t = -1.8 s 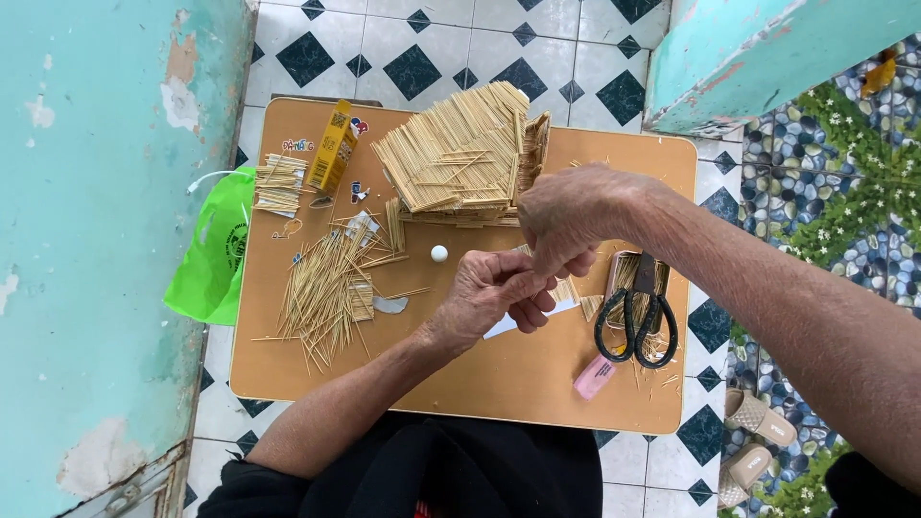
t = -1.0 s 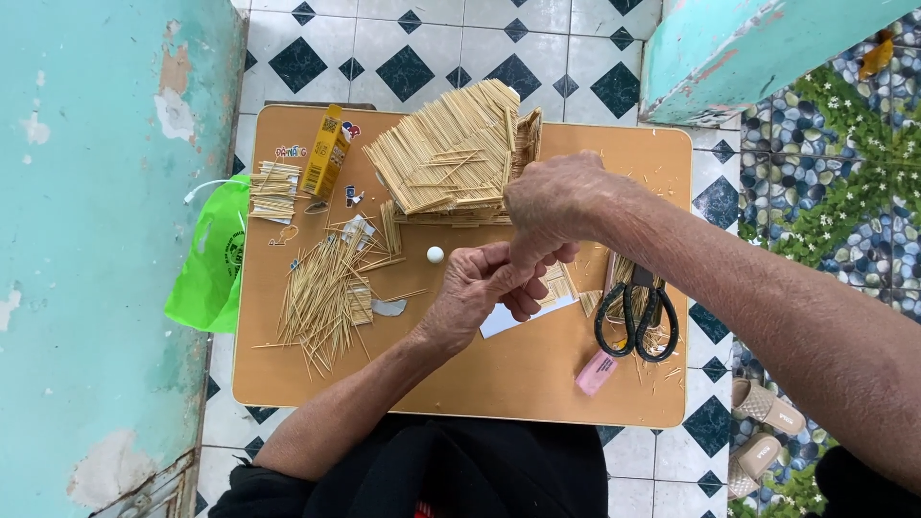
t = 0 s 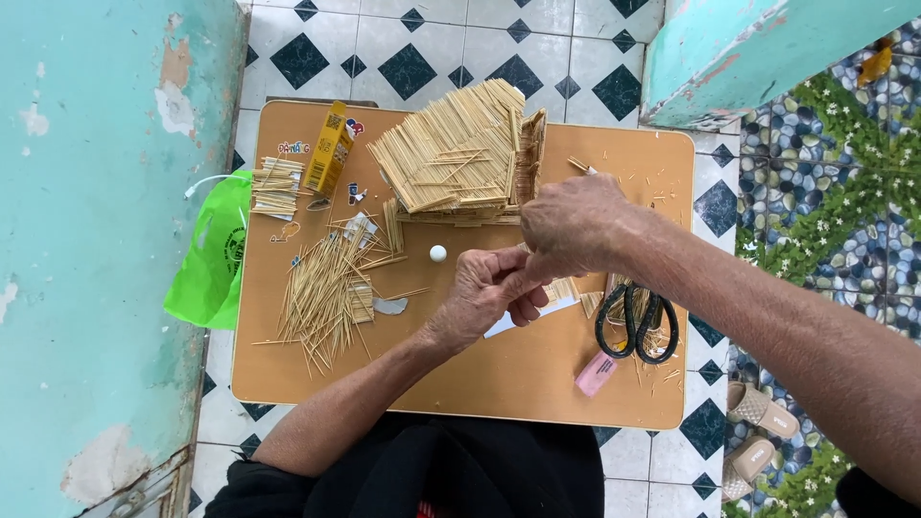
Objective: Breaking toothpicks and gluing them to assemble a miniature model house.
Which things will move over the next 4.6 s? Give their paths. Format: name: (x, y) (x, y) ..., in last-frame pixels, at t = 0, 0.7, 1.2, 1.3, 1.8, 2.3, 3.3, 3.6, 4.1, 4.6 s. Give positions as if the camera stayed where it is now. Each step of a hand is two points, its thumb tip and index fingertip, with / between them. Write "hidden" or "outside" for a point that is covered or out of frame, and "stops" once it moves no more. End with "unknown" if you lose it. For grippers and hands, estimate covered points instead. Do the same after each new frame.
left hand: (542, 271)/(543, 280) (533, 268)/(546, 261) (532, 269)/(549, 269) (531, 270)/(546, 275) (533, 268)/(538, 288) (531, 265)/(556, 263) (533, 254)/(546, 273) stops
right hand: (533, 277)/(559, 273) (533, 260)/(566, 263) (541, 267)/(574, 269) (541, 267)/(576, 269) (551, 271)/(579, 275) (556, 260)/(583, 268) (568, 247)/(580, 263) (563, 261)/(578, 265) (562, 252)/(580, 263) (565, 252)/(580, 263)

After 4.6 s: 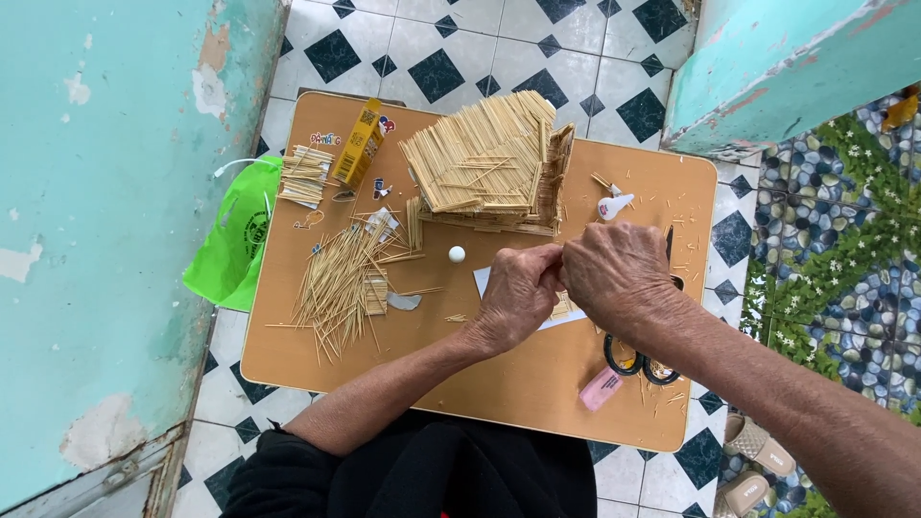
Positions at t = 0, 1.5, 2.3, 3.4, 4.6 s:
flat strip of toothpicks: hidden (566, 254) (570, 254) hidden (582, 286)
left hand: (560, 264)/(565, 282) (566, 273)/(571, 280) (565, 275)/(572, 285) (565, 269)/(570, 281) (571, 300)/(582, 305)
right hand: (585, 265)/(600, 278) (588, 269)/(607, 292) (595, 269)/(607, 287) (593, 267)/(601, 281) (595, 284)/(619, 302)

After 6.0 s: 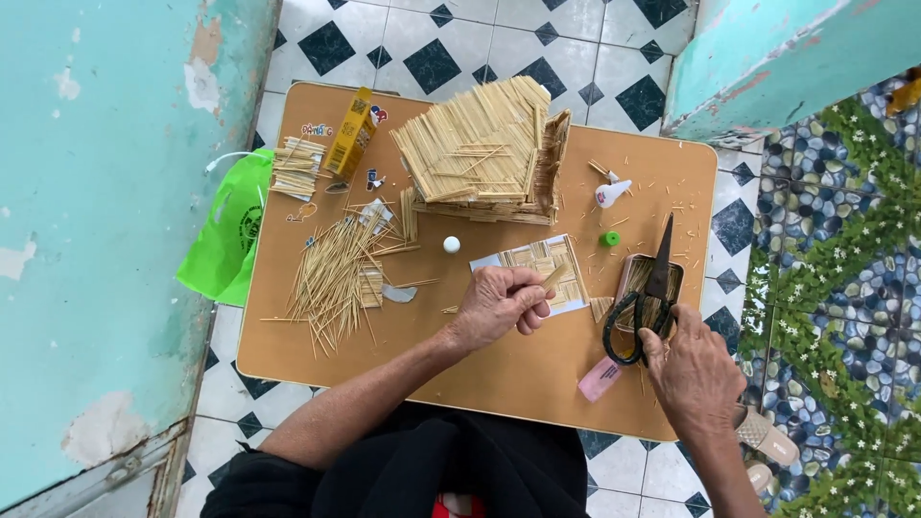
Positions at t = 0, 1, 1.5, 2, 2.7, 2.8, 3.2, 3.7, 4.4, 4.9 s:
black scissors: (651, 295) (717, 344) (536, 408) (475, 377) (431, 338) (424, 334) (404, 320) (391, 317) (378, 320) (377, 321)
flat strip of toothpicks: (555, 275) (542, 288) (449, 319) (415, 276) (396, 240) (395, 242) (396, 245) (399, 254) stops
left hand: (542, 294)/(551, 301) (533, 308)/(538, 312) (443, 338)/(446, 345) (409, 294)/(415, 295) (387, 257)/(390, 264) (386, 259)/(387, 264) (381, 261)/(387, 263) (381, 268)/(387, 272) (380, 274)/(388, 275) (379, 276)/(389, 277)
right hand: (648, 332)/(680, 315) (668, 405)/(713, 330) (549, 456)/(533, 370) (487, 393)/(489, 352) (438, 356)/(454, 330) (433, 354)/(449, 324) (411, 335)/(424, 316) (397, 322)/(411, 312) (400, 326)/(403, 317) (402, 327)/(405, 319)

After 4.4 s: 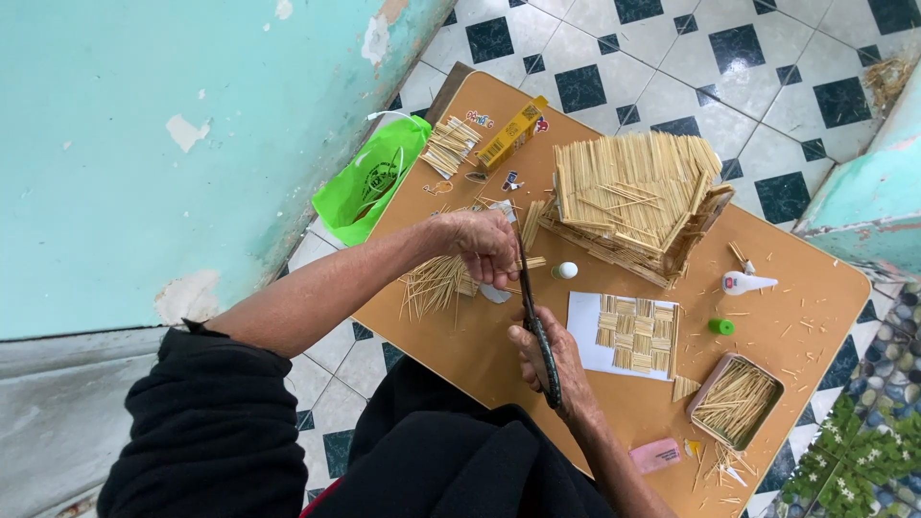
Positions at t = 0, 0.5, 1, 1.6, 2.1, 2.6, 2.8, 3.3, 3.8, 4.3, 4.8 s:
right hand: (514, 328)/(515, 319) (516, 329)/(515, 322) (498, 339)/(512, 321) (496, 343)/(514, 319) (504, 335)/(516, 323) (508, 333)/(513, 329) (507, 336)/(514, 328) (503, 340)/(523, 321) (521, 337)/(519, 323) (534, 340)/(523, 319) (514, 325)/(521, 318)

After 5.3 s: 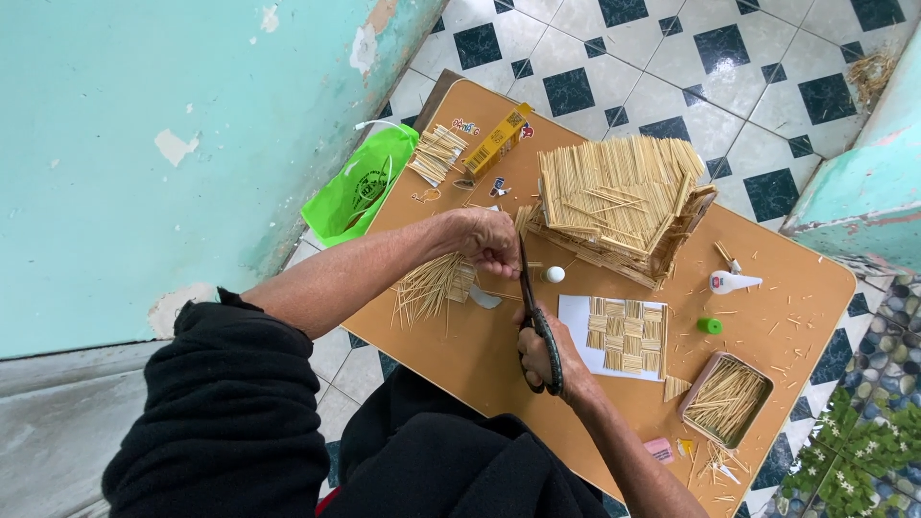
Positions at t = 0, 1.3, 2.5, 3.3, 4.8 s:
black scissors: (534, 314) (538, 319) (567, 424) stops
flat strip of toothpicks: hidden hidden (489, 269) (504, 279) (496, 288)
green and white glue stick: (554, 273) (554, 273) (554, 273) (554, 273) (715, 310)
left hand: (511, 268)/(516, 273) (517, 271)/(521, 276) (487, 280)/(495, 281) (502, 290)/(513, 289) (492, 297)/(503, 295)
right hand: (525, 338)/(515, 320) (531, 335)/(522, 321) (580, 457)/(583, 406) (575, 447)/(573, 404) (709, 311)/(737, 277)

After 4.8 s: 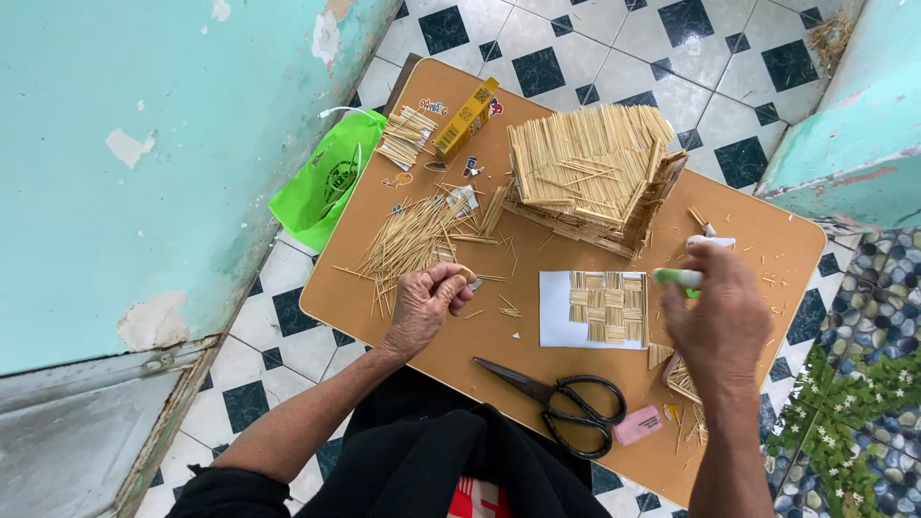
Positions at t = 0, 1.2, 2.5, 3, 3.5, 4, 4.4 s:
flat strip of toothpicks: (466, 273) (475, 236) (458, 239) (460, 234) (486, 253) stops
short toothpick piece: hidden hidden hidden (470, 276) (492, 254) stops
left hand: (463, 284)/(473, 280) (473, 239)/(481, 241) (457, 241)/(466, 243) (455, 233)/(465, 236) (489, 256)/(496, 259) stops
right hand: (673, 280)/(696, 244) (520, 305)/(520, 307) (466, 311)/(460, 297) (486, 287)/(477, 280) (498, 260)/(494, 259) (499, 258)/(499, 257) (493, 254)/(496, 255)

